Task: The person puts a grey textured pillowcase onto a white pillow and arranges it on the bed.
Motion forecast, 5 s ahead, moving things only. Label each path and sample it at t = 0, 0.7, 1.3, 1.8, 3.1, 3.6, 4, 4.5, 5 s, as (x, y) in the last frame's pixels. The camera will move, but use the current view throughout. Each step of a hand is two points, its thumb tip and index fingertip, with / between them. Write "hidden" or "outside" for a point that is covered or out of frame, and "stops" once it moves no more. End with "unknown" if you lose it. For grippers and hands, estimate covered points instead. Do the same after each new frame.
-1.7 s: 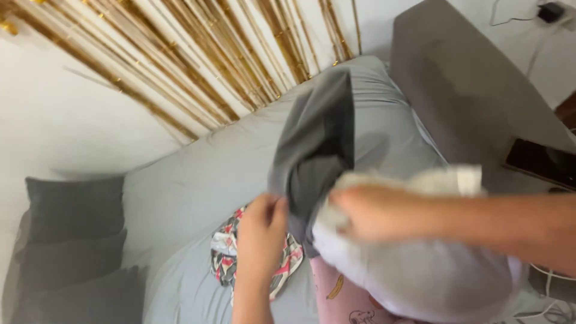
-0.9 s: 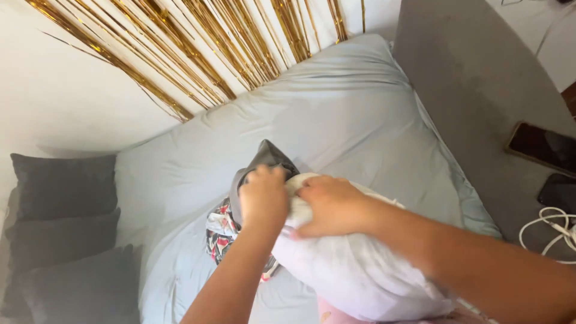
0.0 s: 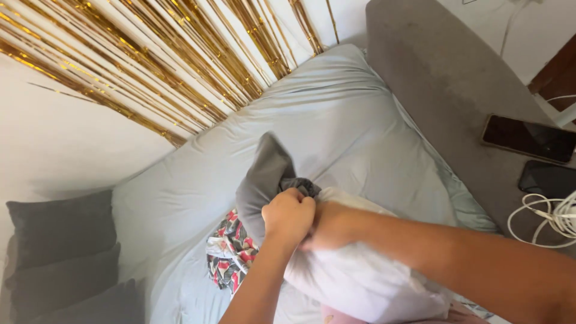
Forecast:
white pillow insert: (364, 270) (350, 235) (380, 282) (365, 273) (389, 231) (404, 256) (402, 267) (380, 281) (370, 291)
grey textured pillowcase: (268, 176) (248, 125) (294, 164) (279, 189) (308, 187) (306, 178) (321, 142) (317, 180) (306, 174)
left hand: (305, 200)/(302, 205) (240, 172)/(237, 169) (281, 203)/(284, 204) (310, 240)/(302, 233) (290, 230)/(293, 225) (301, 241)/(298, 245) (301, 242)/(302, 244) (310, 272)/(311, 263) (273, 242)/(272, 218)
right hand: (303, 252)/(306, 231) (310, 156)/(304, 153) (326, 240)/(312, 215) (326, 222)/(330, 207) (312, 294)/(312, 294) (394, 216)/(348, 181) (371, 240)/(323, 192) (321, 253)/(310, 234) (316, 297)/(284, 249)

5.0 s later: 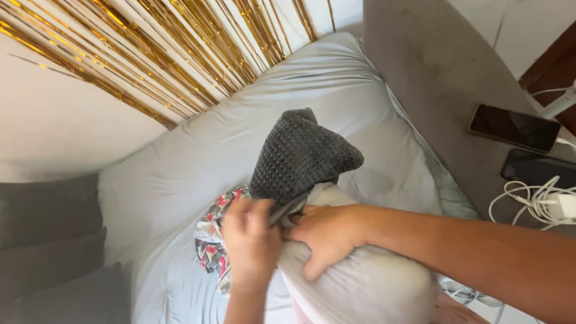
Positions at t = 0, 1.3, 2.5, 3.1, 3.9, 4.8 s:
white pillow insert: (364, 274) (370, 258) (347, 250) (387, 254) (350, 220) (332, 264)
grey textured pillowcase: (301, 157) (301, 160) (314, 170) (320, 166) (243, 149) (253, 171)
left hand: (267, 226)/(266, 202) (317, 215)/(305, 211) (277, 219)/(284, 216) (346, 202)/(345, 206) (296, 167)/(292, 169) (308, 197)/(304, 198)
right hand: (310, 280)/(278, 234) (328, 237)/(322, 227) (327, 206)/(318, 193) (356, 252)/(356, 204) (351, 154)/(341, 146) (315, 212)/(311, 208)

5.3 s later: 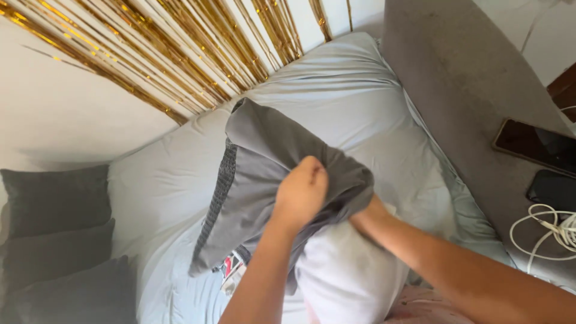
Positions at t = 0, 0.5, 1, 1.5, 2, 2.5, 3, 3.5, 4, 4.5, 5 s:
white pillow insert: (349, 270) (368, 274) (389, 310) (376, 279) (373, 262) (378, 265) (352, 181) (383, 176) (364, 200) (361, 220) (391, 226)
grey textured pillowcase: (270, 180) (289, 181) (306, 205) (309, 194) (309, 167) (300, 192) (276, 165) (301, 249) (306, 241) (318, 254) (283, 225)
left hand: (321, 169)/(321, 170) (331, 217)/(329, 212) (405, 255)/(391, 251) (334, 225)/(331, 213) (313, 209)/(309, 200) (372, 228)/(358, 217) (311, 174)/(306, 161) (291, 196)/(286, 195) (295, 203)/(293, 196) (297, 198)/(297, 189) (314, 208)/(314, 205)
right hand: (343, 195)/(337, 187) (355, 206)/(350, 202) (367, 221)/(364, 221) (371, 231)/(372, 238) (342, 239)/(334, 224) (360, 224)/(363, 220) (350, 229)/(326, 210) (355, 97)/(341, 93) (328, 138)/(320, 130) (335, 225)/(290, 191) (374, 224)/(348, 208)

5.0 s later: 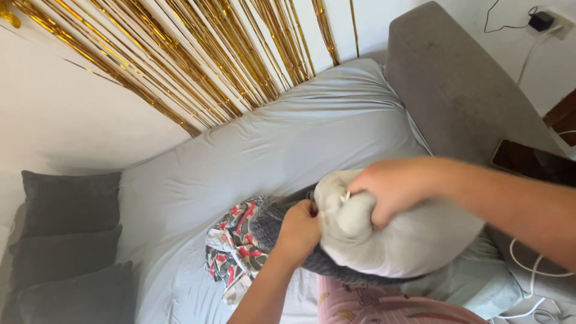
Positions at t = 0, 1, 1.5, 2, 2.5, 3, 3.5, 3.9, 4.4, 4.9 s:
white pillow insert: (396, 229) (370, 275) (368, 237) (373, 211) (405, 197) (372, 270) (359, 253) (348, 244) (328, 219) (291, 222)
grey textured pillowcase: (292, 229) (308, 187) (352, 289) (322, 248) (338, 232) (347, 204) (325, 199) (308, 217) (300, 221) (308, 230)
left hand: (323, 215)/(322, 212) (343, 250)/(337, 233) (279, 208)/(277, 200) (309, 208)/(303, 201) (307, 221)/(302, 207) (326, 228)/(318, 226) (261, 236)/(254, 225) (367, 242)/(346, 215) (329, 192)/(321, 197) (364, 209)/(364, 208)
right hand: (380, 227)/(356, 213) (350, 251)/(344, 238) (336, 209)/(294, 153) (334, 233)/(335, 222) (345, 252)/(336, 241) (377, 250)/(366, 211) (382, 203)/(387, 180) (365, 202)/(361, 188) (400, 240)/(396, 231) (382, 203)/(375, 199)

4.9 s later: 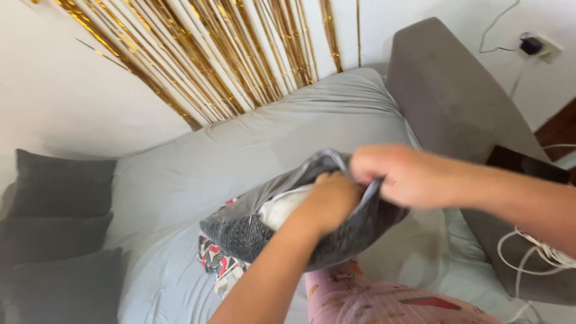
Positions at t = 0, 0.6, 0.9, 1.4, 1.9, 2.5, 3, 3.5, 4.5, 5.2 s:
white pillow insert: (290, 207) hidden hidden hidden (350, 157) (320, 138) (325, 153) (332, 175) hidden (343, 179)
grey textured pillowcase: (306, 216) (310, 168) (332, 178) (340, 185) (344, 196) (329, 179) (330, 196) (326, 193) (307, 204) (327, 212)
left hand: (361, 200)/(361, 201) (282, 135)/(268, 134) (315, 118)/(309, 95) (350, 212)/(337, 193) (354, 245)/(344, 232) (303, 178)/(292, 184) (275, 189)/(276, 191) (279, 185)/(275, 184) (276, 170)/(265, 175) (309, 238)/(302, 229)
right hand: (380, 190)/(373, 185) (408, 94)/(398, 86) (386, 103)/(391, 80) (370, 210)/(389, 190) (347, 176)/(357, 157) (305, 159)/(312, 151) (315, 164)/(323, 166) (378, 178)/(391, 173) (312, 164)/(312, 167) (330, 216)/(334, 214)

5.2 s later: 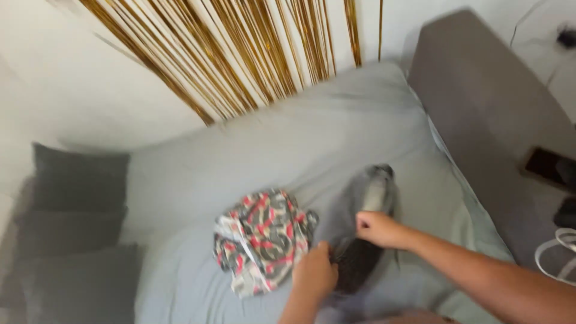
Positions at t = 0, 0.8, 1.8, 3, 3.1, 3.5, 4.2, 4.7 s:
grey textured pillowcase: (356, 229) (348, 223) (353, 222) (193, 299) (166, 305) (121, 302) (125, 224) (148, 223)
dark grey cushion: (79, 286) (79, 286) (79, 286) (79, 286) (79, 286) (79, 286) (75, 279) (128, 270)
left hand: (336, 262)/(328, 250) (359, 242)/(357, 244) (354, 246)/(349, 248) outside outside outside (98, 285)/(91, 279) (110, 280)/(97, 282)
right hand: (357, 233)/(361, 231) (349, 216)/(342, 216) (374, 209)/(378, 204) (214, 203)/(215, 197) (184, 213)/(189, 205) (125, 226)/(127, 222) (111, 242)/(134, 222) (138, 231)/(150, 214)

